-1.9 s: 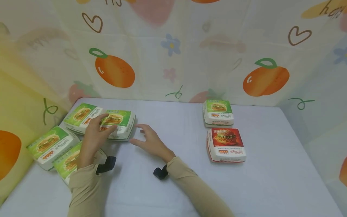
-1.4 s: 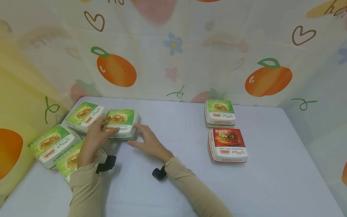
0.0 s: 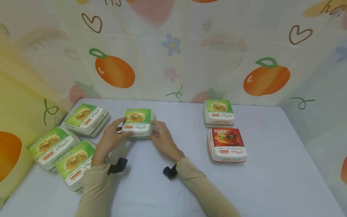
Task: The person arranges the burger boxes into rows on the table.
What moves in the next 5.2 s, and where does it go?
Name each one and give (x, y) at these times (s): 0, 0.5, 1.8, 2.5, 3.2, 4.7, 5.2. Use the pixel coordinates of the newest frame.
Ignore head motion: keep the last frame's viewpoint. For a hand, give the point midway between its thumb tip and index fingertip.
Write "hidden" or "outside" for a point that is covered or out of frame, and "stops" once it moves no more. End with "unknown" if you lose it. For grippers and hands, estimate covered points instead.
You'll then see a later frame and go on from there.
green burger box: (138, 122) (146, 121) (169, 117) (178, 114) (181, 112) stops
left hand: (128, 125) (135, 124) (158, 120) (165, 117) (168, 116) stops
right hand: (148, 128) (156, 128) (176, 123) (183, 121) (186, 119) stops

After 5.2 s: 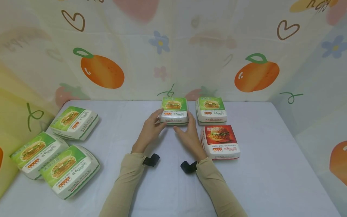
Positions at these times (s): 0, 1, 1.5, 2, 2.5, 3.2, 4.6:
left hand: (162, 116) (158, 113) (156, 113) (146, 116) (132, 123) (109, 134) (60, 165)
right hand: (178, 118) (179, 116) (173, 117) (159, 123) (139, 135) (117, 149) (90, 171)

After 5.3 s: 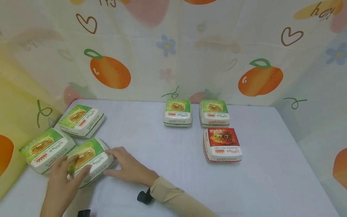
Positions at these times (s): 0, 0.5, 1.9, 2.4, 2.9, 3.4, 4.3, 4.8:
green burger box: (90, 161) (104, 156) (141, 146) (153, 147) (165, 146) (171, 145) (177, 144) (177, 144)
left hand: (81, 159) (94, 155) (132, 147) (144, 148) (156, 147) (163, 145) (168, 146) (168, 145)
right hand: (102, 160) (116, 154) (150, 148) (162, 149) (172, 149) (179, 150) (184, 150) (185, 150)

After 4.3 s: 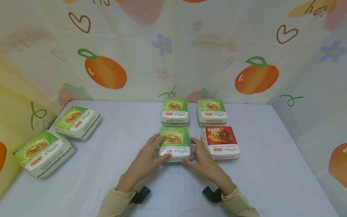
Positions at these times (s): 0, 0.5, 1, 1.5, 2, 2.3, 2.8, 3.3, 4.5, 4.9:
left hand: (166, 145) (166, 145) (167, 145) (167, 145) (167, 145) (166, 145) (157, 144) (146, 139) (103, 122) (91, 120)
right hand: (182, 149) (183, 149) (183, 149) (183, 149) (183, 149) (184, 148) (181, 145) (164, 136) (123, 125) (115, 123)

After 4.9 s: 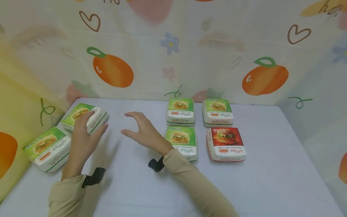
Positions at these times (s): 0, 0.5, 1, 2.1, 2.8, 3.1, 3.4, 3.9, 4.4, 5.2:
green burger box: (84, 118) (84, 118) (85, 118) (95, 118) (103, 117) (106, 117) (110, 116) (115, 116) (121, 117) (132, 115)
left hand: (98, 118) (88, 116) (84, 115) (92, 118) (96, 118) (98, 118) (102, 116) (106, 115) (112, 117) (123, 115)
right hand: (121, 122) (116, 118) (113, 118) (108, 120) (113, 121) (115, 121) (119, 120) (122, 121) (127, 123) (136, 124)

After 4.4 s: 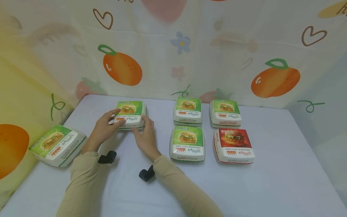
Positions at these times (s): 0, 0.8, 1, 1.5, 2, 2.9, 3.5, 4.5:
green burger box: (130, 115) (141, 113) (142, 113) (146, 112) (149, 111) (151, 109) stops
left hand: (120, 114) (131, 113) (133, 113) (136, 113) (139, 112) (142, 110) stops
right hand: (135, 121) (143, 122) (145, 122) (148, 124) (150, 125) (152, 123) stops

